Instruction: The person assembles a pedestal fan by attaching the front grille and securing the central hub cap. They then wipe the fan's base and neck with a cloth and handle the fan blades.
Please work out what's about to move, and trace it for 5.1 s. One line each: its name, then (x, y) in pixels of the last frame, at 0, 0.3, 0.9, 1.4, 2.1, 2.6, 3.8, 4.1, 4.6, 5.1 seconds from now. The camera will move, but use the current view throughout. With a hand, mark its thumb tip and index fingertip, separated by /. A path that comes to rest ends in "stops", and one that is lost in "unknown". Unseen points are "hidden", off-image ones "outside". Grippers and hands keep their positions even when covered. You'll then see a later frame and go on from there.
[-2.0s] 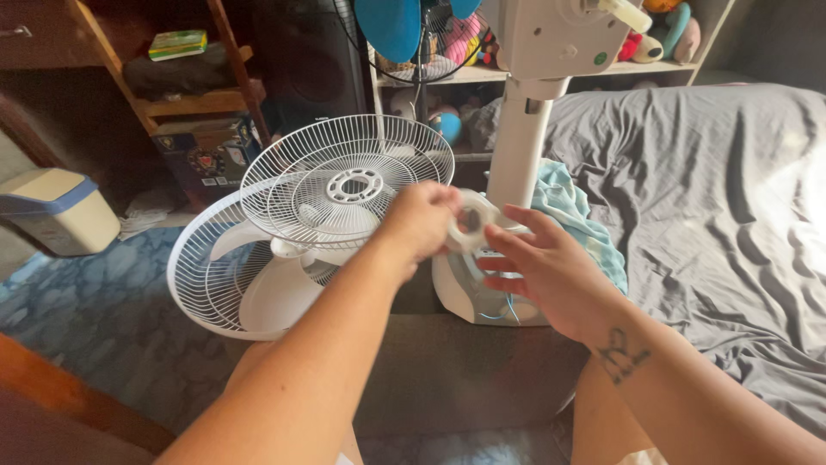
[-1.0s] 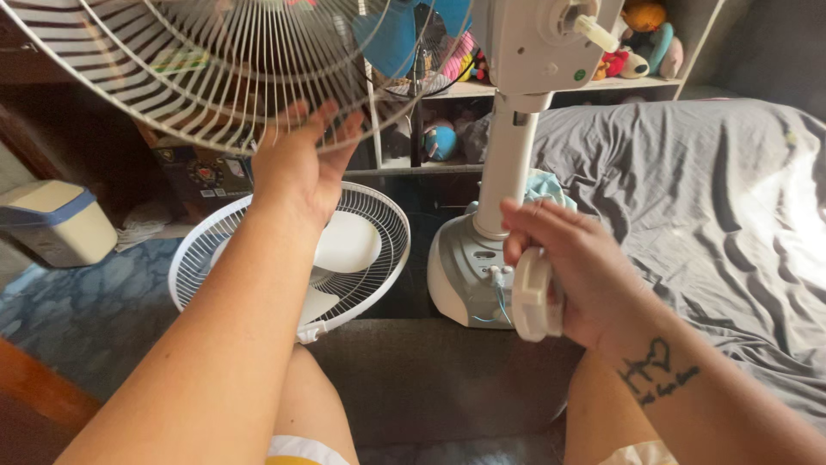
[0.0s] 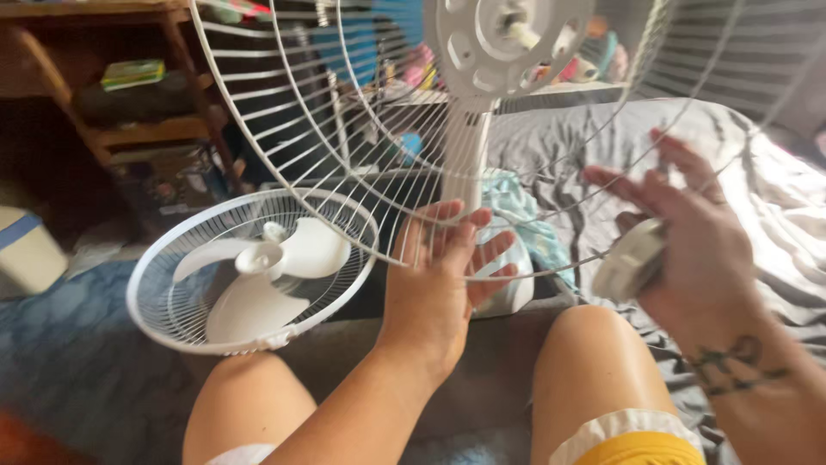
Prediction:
white wire fan grille with slotted hub: (506, 58) (543, 47) (497, 36) (498, 30) outside outside (490, 8) (487, 11) (484, 6) (492, 12)
white plastic ring lock nut: (631, 261) (599, 270) (584, 239) (586, 227) (573, 186) (557, 182) (547, 195) (542, 232) (516, 131) (546, 110)
left hand: (469, 226)/(459, 207) (412, 170)/(420, 164) (353, 89)/(323, 69) (354, 53)/(333, 45) (335, 8)/outside (331, 1)/outside (486, 38)/outside (486, 60)/outside (480, 53)/outside (460, 31)/outside
right hand: (656, 175)/(653, 131) (629, 203)/(632, 170) (605, 170)/(606, 143) (607, 157)/(608, 140) (595, 123)/(594, 108) (575, 121)/(577, 110) (572, 124)/(571, 131) (573, 153)/(574, 184) (484, 68)/outside (558, 85)/(557, 60)

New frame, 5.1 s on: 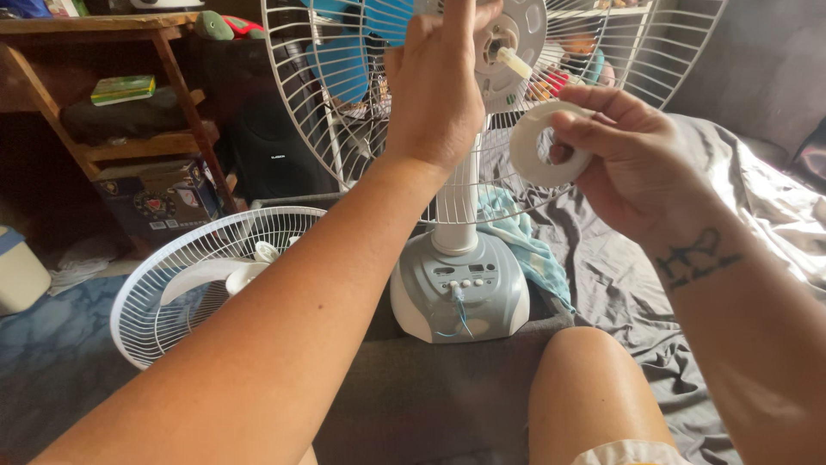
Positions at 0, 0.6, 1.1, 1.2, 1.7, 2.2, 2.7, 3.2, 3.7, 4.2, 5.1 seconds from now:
white wire fan grille with slotted hub: (498, 49) (491, 54) (489, 59) (486, 59) (485, 57) (482, 54) (488, 59) stops
white plastic ring lock nut: (551, 143) (521, 91) (495, 52) stops
left hand: (465, 64)/outside (484, 66)/(486, 1) (458, 46)/(468, 9) (471, 47)/(469, 3) (475, 61)/(485, 7) (478, 56)/(467, 16) (475, 55)/(465, 17) (465, 64)/(457, 20) (466, 66)/(456, 20) (466, 71)/(450, 28) (463, 51)/(459, 11)
right hand: (563, 120)/(561, 95) (554, 83)/(554, 53) (523, 48)/(531, 44) (521, 49)/(523, 40) (513, 54)/(520, 31) (506, 55)/(516, 32) (505, 52)/(517, 25) (510, 53)/(510, 16) (509, 50)/(508, 11) (509, 46)/(507, 13) (514, 64)/(513, 24)

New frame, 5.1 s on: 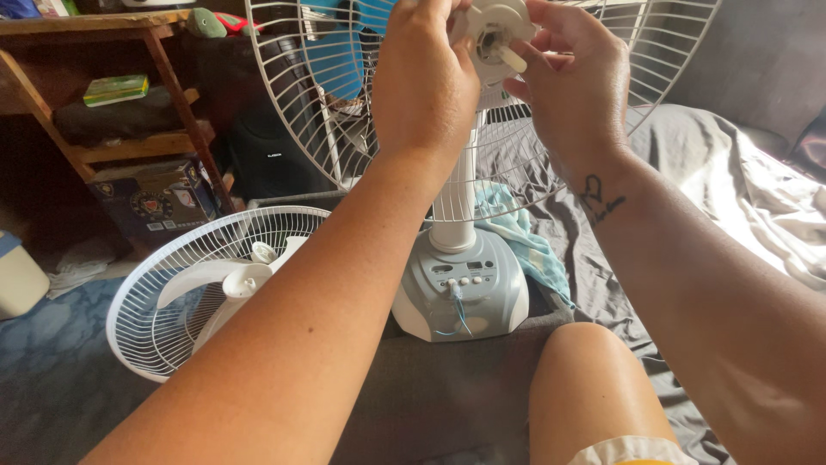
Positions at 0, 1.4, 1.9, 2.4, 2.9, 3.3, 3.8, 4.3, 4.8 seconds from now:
left hand: (464, 39)/outside (470, 50)/outside (466, 37)/outside (476, 27)/outside (470, 36)/outside (468, 38)/outside (474, 35)/(464, 6) (483, 0)/(468, 13) (484, 36)/(467, 7)
right hand: (518, 53)/(517, 10) (520, 41)/(525, 3) (523, 35)/(522, 22) (511, 30)/(509, 11) (498, 47)/(511, 8) (503, 44)/(515, 11) (514, 44)/(523, 10) (512, 46)/(520, 33) (506, 53)/(515, 42)

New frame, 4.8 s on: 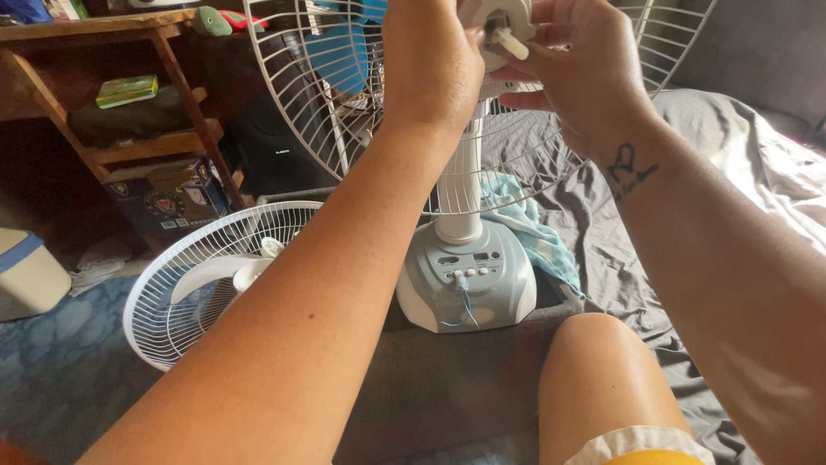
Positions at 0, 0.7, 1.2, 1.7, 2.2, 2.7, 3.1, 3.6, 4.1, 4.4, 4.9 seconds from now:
left hand: (480, 24)/outside (473, 29)/(445, 13) (477, 24)/outside (482, 49)/(453, 42) (481, 34)/(460, 29) (472, 39)/(452, 11) (473, 37)/(448, 8) (465, 43)/(438, 14) (461, 31)/outside (471, 23)/(448, 1) (464, 34)/outside
right hand: (503, 40)/(512, 28) (497, 43)/(523, 16) (506, 47)/(512, 45) (516, 28)/outside (514, 28)/(528, 8) (507, 36)/(518, 13) (513, 32)/(521, 19) (512, 30)/(530, 20) (520, 39)/(529, 26) (523, 35)/(523, 15) (518, 32)/(520, 6)

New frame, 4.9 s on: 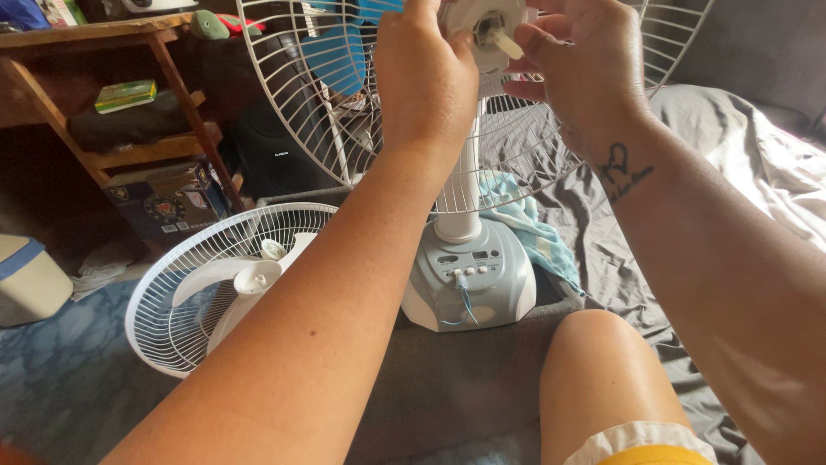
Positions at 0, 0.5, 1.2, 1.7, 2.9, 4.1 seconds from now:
left hand: (461, 32)/outside (465, 33)/outside (476, 56)/(438, 37) (479, 39)/outside (465, 6)/(462, 15) (481, 58)/outside
right hand: (516, 29)/(517, 3) (519, 27)/(519, 3) outside outside/(515, 11) (488, 55)/(494, 73) (500, 61)/(521, 16)

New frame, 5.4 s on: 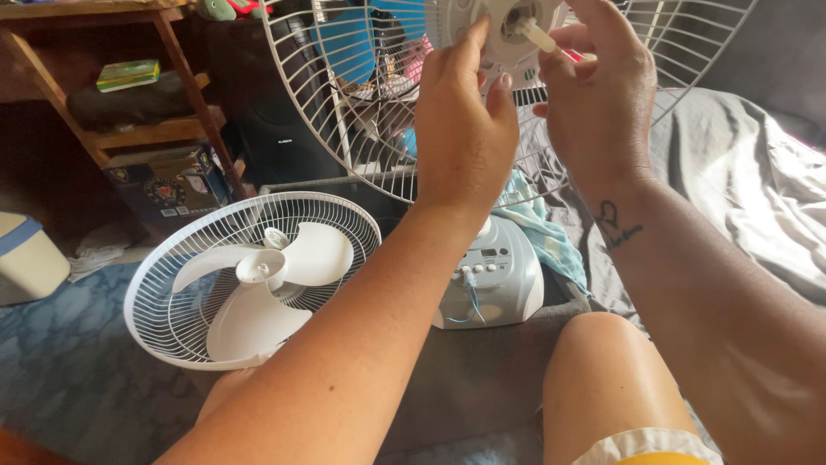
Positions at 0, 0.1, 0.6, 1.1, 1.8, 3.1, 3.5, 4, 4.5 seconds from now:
left hand: (503, 79)/(483, 13) (501, 80)/(480, 9) (491, 80)/outside (500, 54)/outside (515, 100)/(495, 54) (521, 77)/outside (499, 124)/(471, 7) (515, 124)/(483, 14) (505, 133)/(474, 14)
right hand: (547, 52)/outside (540, 60)/outside (531, 88)/(562, 22) (504, 109)/(528, 55) (557, 52)/outside (561, 107)/outside (574, 85)/outside (564, 71)/outside (567, 75)/outside

